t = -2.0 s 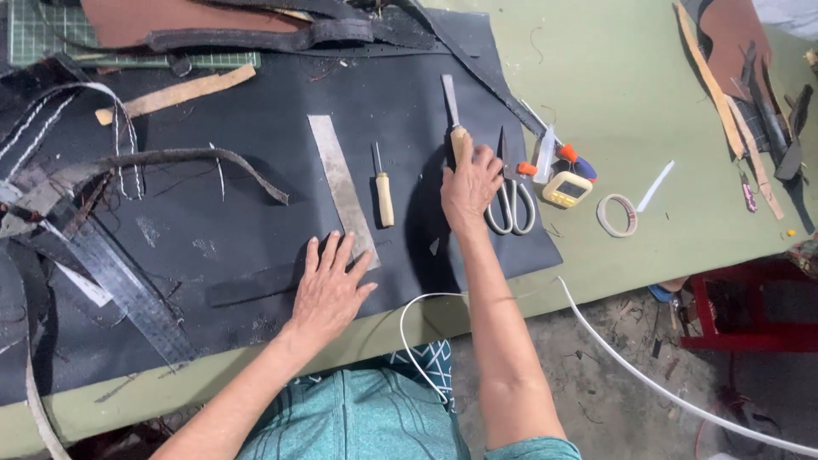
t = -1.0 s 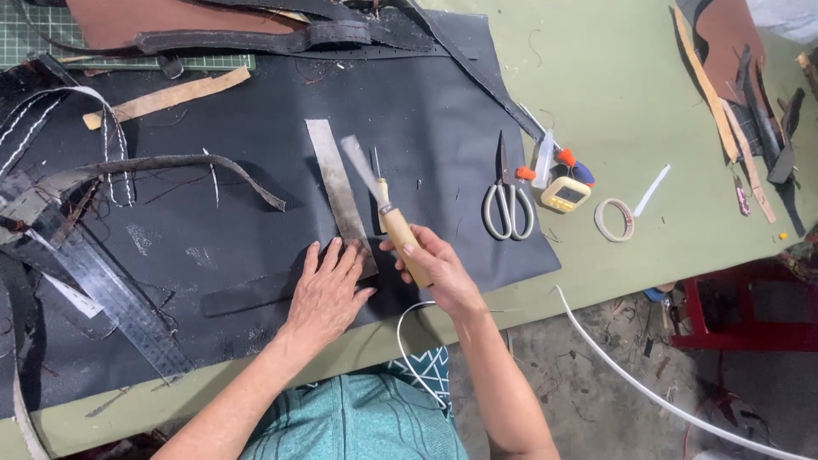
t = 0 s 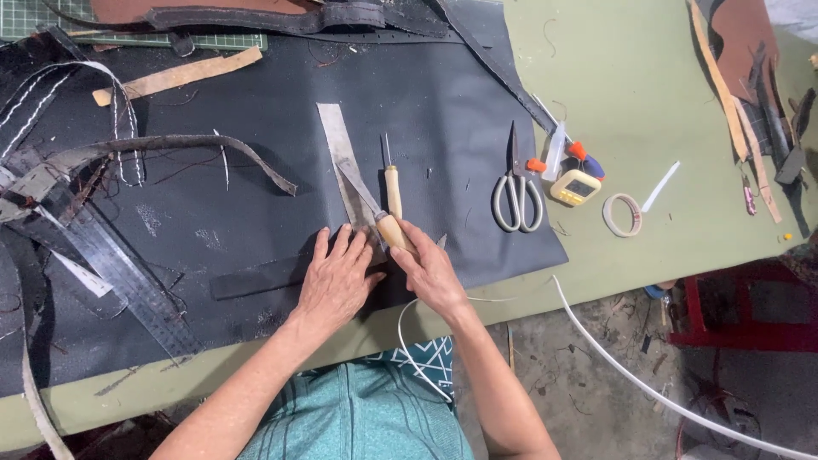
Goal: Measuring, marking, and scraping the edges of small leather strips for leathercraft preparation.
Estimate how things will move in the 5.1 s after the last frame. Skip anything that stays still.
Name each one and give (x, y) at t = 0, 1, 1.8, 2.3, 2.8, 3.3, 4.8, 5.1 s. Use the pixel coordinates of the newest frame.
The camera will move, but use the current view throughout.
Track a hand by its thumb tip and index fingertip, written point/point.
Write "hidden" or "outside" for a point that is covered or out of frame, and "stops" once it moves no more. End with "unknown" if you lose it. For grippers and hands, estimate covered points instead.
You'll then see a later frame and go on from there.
wooden-handled flat chisel: (380, 216) (385, 197) (374, 205) (364, 175) (367, 175) (369, 172) (435, 236) (437, 251)
left hand: (381, 277)/(371, 245) (382, 269)/(374, 244) (380, 269)/(373, 244) (379, 268)/(375, 244) (379, 267)/(376, 243) (378, 267)/(374, 242) (327, 134)/(328, 103) (324, 132)/(321, 110)
right hand: (392, 249)/(396, 222) (402, 231)/(402, 199) (396, 243)/(384, 205) (385, 218)/(372, 181) (384, 212)/(373, 175) (387, 214)/(380, 175) (437, 278)/(450, 243) (442, 291)/(453, 260)

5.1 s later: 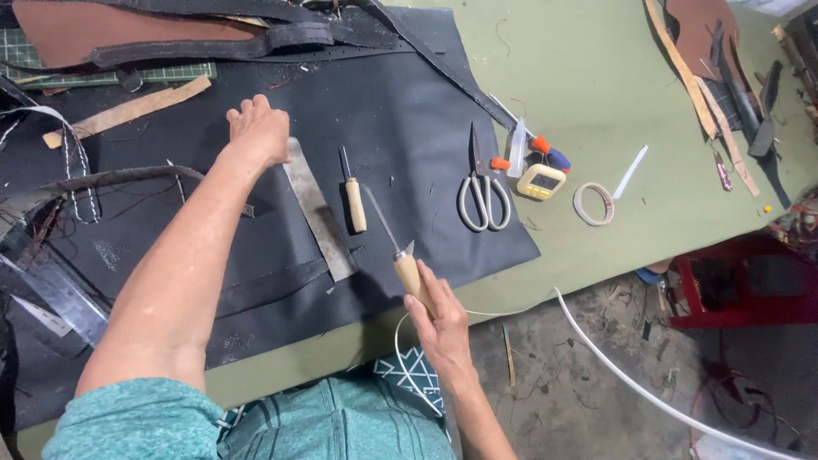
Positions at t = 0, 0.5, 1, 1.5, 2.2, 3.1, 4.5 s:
wooden-handled flat chisel: (400, 257) (414, 248) (381, 260) (337, 269) (308, 238) (310, 247) (280, 180)
flat pale gray strip: (316, 208) (262, 40) (267, 170) (258, 177) stops
left hand: (286, 150)/(281, 128) (189, 54)/(182, 49) (264, 220)/(264, 216) (284, 232)/(281, 236) (287, 237)/(290, 250) stops
right hand: (409, 297)/(418, 264) (420, 292)/(432, 256) (396, 300)/(402, 265) (360, 308)/(352, 274) (335, 275)/(319, 246) (335, 283)/(320, 254) (305, 213)/(291, 183)

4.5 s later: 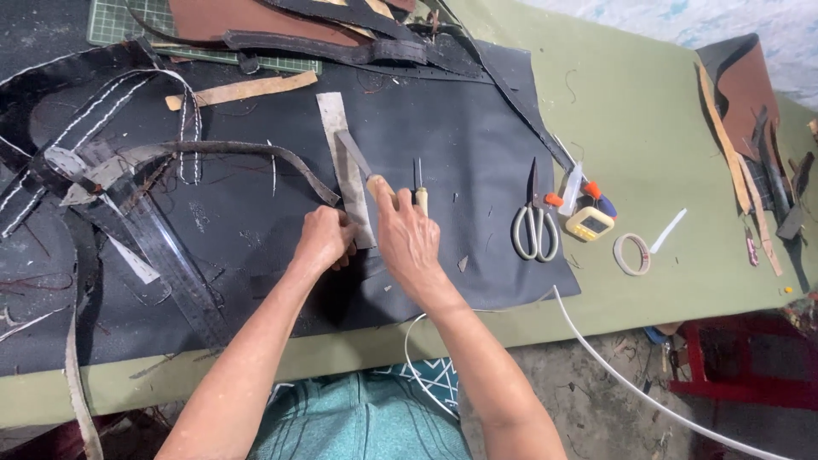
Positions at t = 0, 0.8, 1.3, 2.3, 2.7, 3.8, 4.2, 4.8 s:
wooden-handled flat chisel: (371, 179) (372, 187) (367, 161) (389, 238) (371, 183) (376, 182) (381, 213) (380, 205)
right hand: (385, 213)/(380, 183) (389, 218)/(380, 191) (386, 196)/(378, 167) (408, 277)/(402, 246) (387, 216)/(379, 185) (392, 221)/(386, 188) (396, 251)/(391, 219) (393, 240)/(388, 207)

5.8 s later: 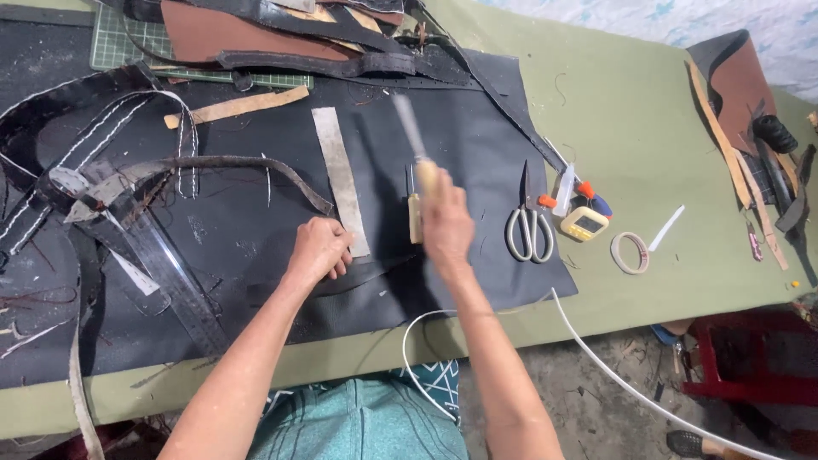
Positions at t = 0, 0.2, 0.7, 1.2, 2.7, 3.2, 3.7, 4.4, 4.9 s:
wooden-handled flat chisel: (422, 161) (484, 166) (476, 164) (474, 163) (446, 174) stops
dark stitched strap with white and purple patterned face: hidden hidden hidden hidden (396, 151) (347, 221) (331, 248) (319, 272) (281, 307)
left hand: (355, 240)/(353, 255) (367, 245)/(351, 262) (374, 96)/(365, 74) (363, 31)/(361, 37) (393, 150)/(391, 142) (300, 180)/(324, 170) (311, 220)/(259, 178) (244, 214)/(244, 211) (167, 251)/(167, 259)
right hand: (429, 200)/(440, 173) (473, 200)/(492, 180) (467, 200)/(486, 177) (468, 200)/(487, 174) (429, 159)/(424, 157) (416, 314)/(407, 305) (398, 326)/(384, 330) (404, 338)/(393, 327) (385, 354)/(397, 362)

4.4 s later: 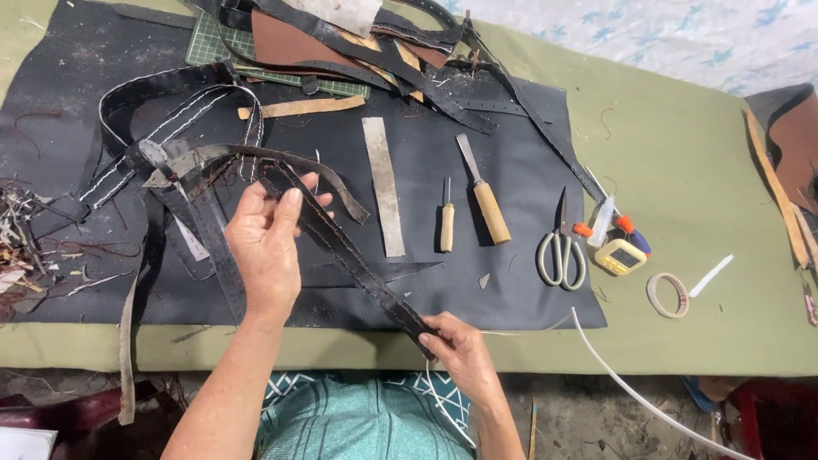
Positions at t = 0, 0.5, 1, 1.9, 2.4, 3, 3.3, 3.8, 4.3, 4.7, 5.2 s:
wooden-handled flat chisel: (481, 185) (481, 185) (481, 185) (481, 185) (481, 185) (481, 185) (481, 185) (482, 183) (439, 225) (424, 250) (408, 228)
dark stitched strap with white and purple patterned face: (350, 259) (310, 290) (314, 286) (328, 259) (311, 283) (276, 56) (202, 95) (205, 103) stops
left hand: (295, 189)/(295, 187) (219, 221)/(218, 228) (219, 214)/(222, 222) (217, 187)/(234, 189) (220, 175)/(240, 183) (143, 11)/(158, 21) (285, 123)/(261, 103) (403, 279)/(393, 244) stops
right hand: (421, 338)/(411, 325) (400, 350)/(411, 360) (404, 344)/(409, 353) (420, 325)/(416, 330) (411, 324)/(411, 321) (432, 195)/(433, 176) (434, 240)/(461, 208) (479, 218)/(496, 192) (447, 263)/(453, 232) (432, 291)/(433, 259) (416, 267)/(415, 235)

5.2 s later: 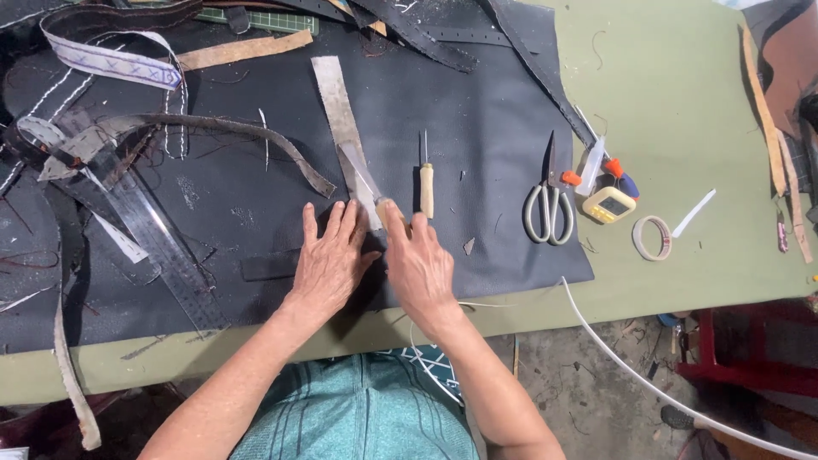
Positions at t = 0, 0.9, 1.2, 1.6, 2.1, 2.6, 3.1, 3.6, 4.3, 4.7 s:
wooden-handled flat chisel: (381, 202) (379, 195) (374, 184) (365, 160) (359, 147) (400, 185) (396, 225) (386, 209) (387, 195) (379, 181)
right hand: (393, 242)/(390, 207) (393, 232)/(387, 199) (391, 220)/(384, 189) (381, 198)/(376, 167) (373, 181)/(371, 149) (411, 224)/(411, 191) (408, 264)/(406, 232) (400, 249)/(397, 215) (398, 234)/(394, 201) (391, 216)/(386, 183)

